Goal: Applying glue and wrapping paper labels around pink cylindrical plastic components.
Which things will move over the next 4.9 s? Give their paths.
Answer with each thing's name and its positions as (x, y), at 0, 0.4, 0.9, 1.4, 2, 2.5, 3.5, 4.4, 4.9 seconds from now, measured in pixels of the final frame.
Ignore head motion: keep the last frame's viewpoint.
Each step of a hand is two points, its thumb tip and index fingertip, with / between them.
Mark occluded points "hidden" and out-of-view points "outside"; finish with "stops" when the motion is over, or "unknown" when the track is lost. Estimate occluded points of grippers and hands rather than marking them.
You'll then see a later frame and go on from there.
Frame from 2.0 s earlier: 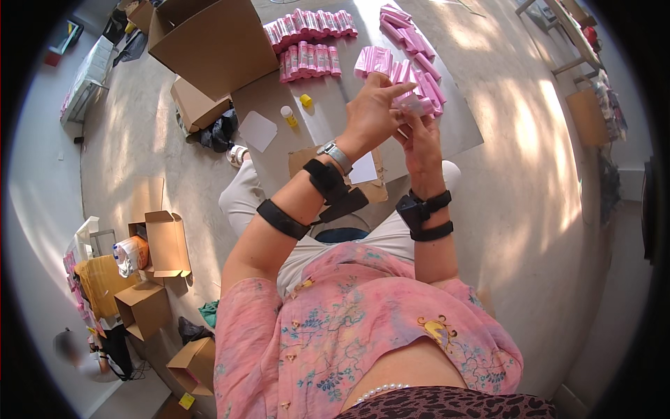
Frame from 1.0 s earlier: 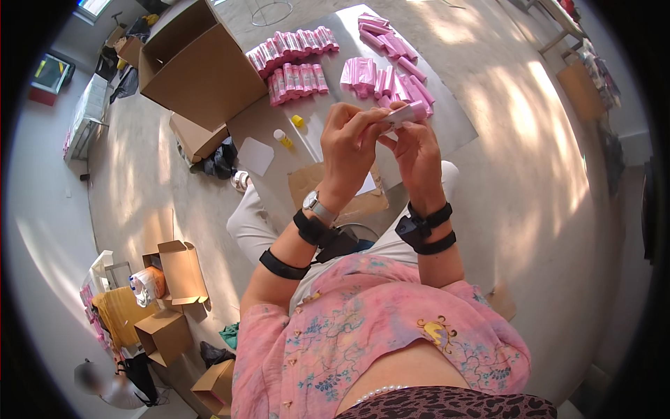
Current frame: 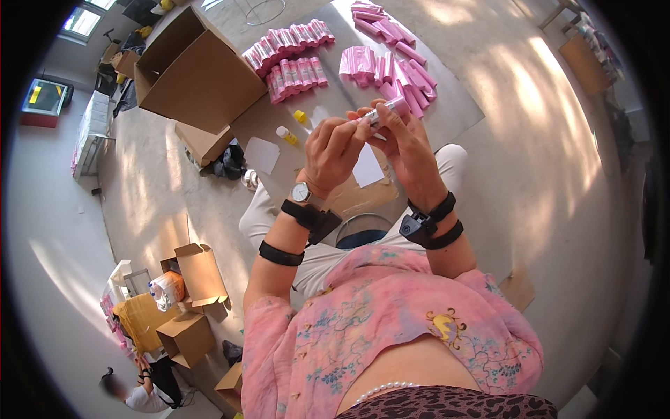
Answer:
pink plastic roll with label: (379, 113) (371, 117) (377, 117) (377, 119) (371, 121) (364, 127) (345, 139) (346, 132) (342, 117)
left hand: (362, 131)/(368, 122) (362, 135)/(364, 125) (359, 138)/(365, 124) (363, 146)/(369, 126) (351, 146)/(354, 131) (343, 151)/(347, 138) (318, 133)/(331, 136) (322, 128)/(330, 132) (316, 109)/(320, 115)
right hand: (386, 106)/(374, 104) (392, 102)/(376, 106) (384, 109)/(374, 104) (386, 110)/(376, 107) (394, 104)/(376, 106) (389, 105)/(368, 113) (368, 126)/(357, 136) (362, 129)/(355, 135) (359, 119)/(355, 124)

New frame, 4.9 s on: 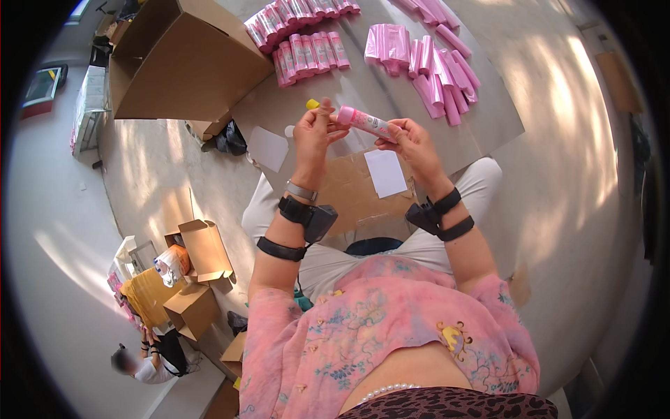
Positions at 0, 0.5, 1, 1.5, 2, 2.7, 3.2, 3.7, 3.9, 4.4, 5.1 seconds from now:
pink plastic roll with label: (367, 124) (356, 83) (377, 65) (354, 61) (349, 65) (338, 52) stops
pink plastic roll: (374, 43) (374, 43) (374, 43) (374, 43) (374, 43) (379, 40) (384, 85) (400, 173) (388, 192) (377, 200) (403, 182)
left hand: (336, 108)/(339, 112) (350, 76)/(344, 73) (365, 57)/(361, 55) (351, 55)/(345, 55) (345, 43)/(337, 36) (378, 49)/(375, 50) (364, 103)/(378, 97) (392, 204)/(393, 172) (387, 218)/(387, 193) (382, 218)/(385, 200) (405, 189)/(392, 179)
right hand: (388, 126)/(381, 127) (389, 119)/(388, 114) (404, 99)/(407, 90) (417, 88)/(404, 87) (419, 114)/(412, 112) (427, 125)/(421, 119) (414, 123)/(411, 110) (394, 184)/(394, 156) (383, 207)/(383, 181) (381, 209)/(377, 184) (403, 162)/(403, 144)

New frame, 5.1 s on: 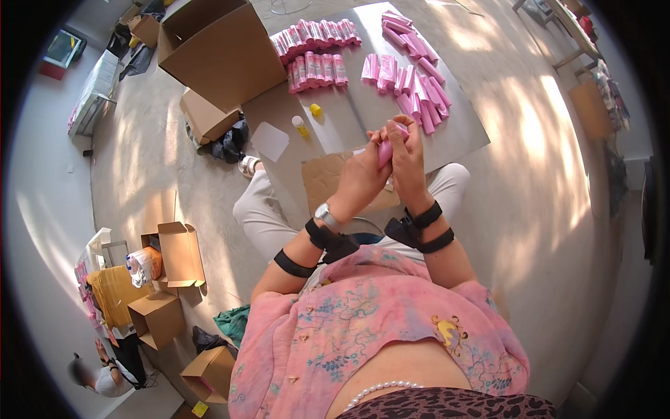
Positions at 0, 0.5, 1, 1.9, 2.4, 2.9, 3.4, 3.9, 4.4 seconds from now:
pink plastic roll: (389, 148) (388, 174) (389, 190) (373, 179) (372, 173) stops
left hand: (390, 160)/(379, 154) (393, 185)/(389, 179) (385, 184)/(390, 197) (362, 184)/(364, 181) (364, 180)/(364, 173) (364, 179)/(363, 169) (364, 178)/(364, 170) (366, 189)/(367, 176) (367, 189)/(370, 181)
right hand: (390, 125)/(389, 118) (401, 136)/(400, 140) (410, 157)/(403, 158) (381, 176)/(375, 175) (382, 175)/(375, 166) stops

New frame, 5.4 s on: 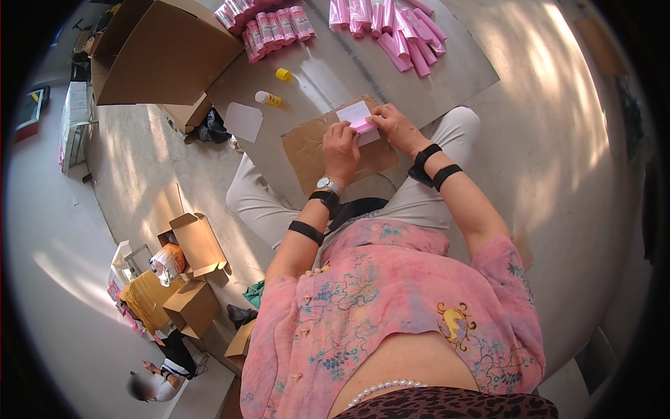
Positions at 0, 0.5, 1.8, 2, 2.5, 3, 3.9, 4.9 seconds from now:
pink plastic roll: (361, 126) (362, 125) (363, 121) (364, 119) (318, 97) (281, 90) (382, 82) (405, 78)
paper label with white back: (358, 120) (359, 122) (361, 117) (362, 115) (327, 96) (293, 84) (370, 66) (388, 69)
left hand: (357, 135)/(355, 133) (352, 128)/(346, 127) (365, 133)/(363, 120) (365, 130)/(363, 123) (318, 98)/(318, 94) (290, 97)/(285, 88) (375, 116)/(386, 80) (383, 114)/(398, 78)
right hand: (383, 127)/(369, 119) (383, 126)/(370, 115) (377, 144)/(370, 132) (377, 143)/(369, 130) (370, 140)/(365, 123) (319, 115)/(315, 90) (392, 100)/(384, 64) (405, 93)/(397, 66)

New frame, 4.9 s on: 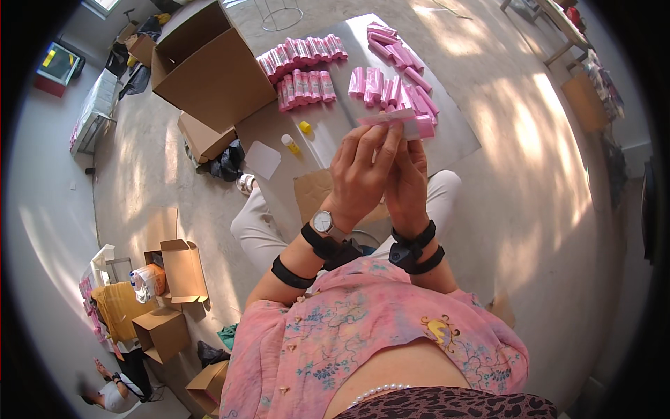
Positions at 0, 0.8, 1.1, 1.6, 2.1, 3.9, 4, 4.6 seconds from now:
pink plastic roll: (403, 129) (399, 131) (399, 131) (399, 131) (408, 131) (423, 123) stops
paper label with white back: (393, 122) (396, 124) (394, 124) (392, 125) (403, 124) (421, 120) stops
left hand: (386, 153)/(399, 125) (389, 152)/(394, 123) (395, 153)/(401, 126) (391, 155)/(398, 126) (394, 144)/(407, 126) (405, 133)/(427, 117) (405, 132)/(427, 117) (402, 134)/(420, 115)
right hand: (402, 140)/(398, 122) (399, 139)/(395, 122) (402, 139)/(396, 124) (400, 145)/(399, 126) (408, 144)/(408, 125) (422, 133)/(420, 112) (422, 134)/(421, 111) (418, 132)/(416, 115)

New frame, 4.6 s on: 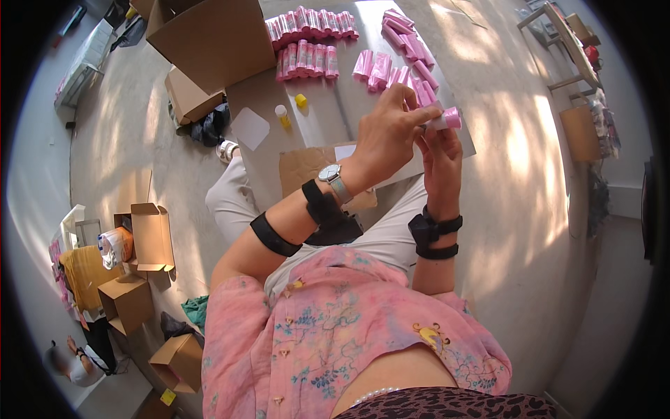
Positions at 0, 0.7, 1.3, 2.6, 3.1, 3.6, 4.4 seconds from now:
pink plastic roll: (433, 120) (415, 118) (419, 119) (429, 129) (420, 133) (417, 132) (411, 133)
paper label with white back: (431, 120) (413, 119) (421, 118) (435, 127) (418, 134) (414, 132) (409, 134)
left hand: (412, 127)/(437, 112) (403, 128)/(415, 109) (408, 128)/(406, 99) (413, 146)/(429, 127) (395, 150)/(415, 140) (386, 151)/(407, 134) (376, 153)/(395, 140)
right hand: (430, 129)/(429, 111) (412, 125)/(410, 110) (421, 123)/(417, 110) (435, 137)/(428, 115) (424, 127)/(412, 120) (431, 125)/(406, 122) (440, 126)/(404, 120)

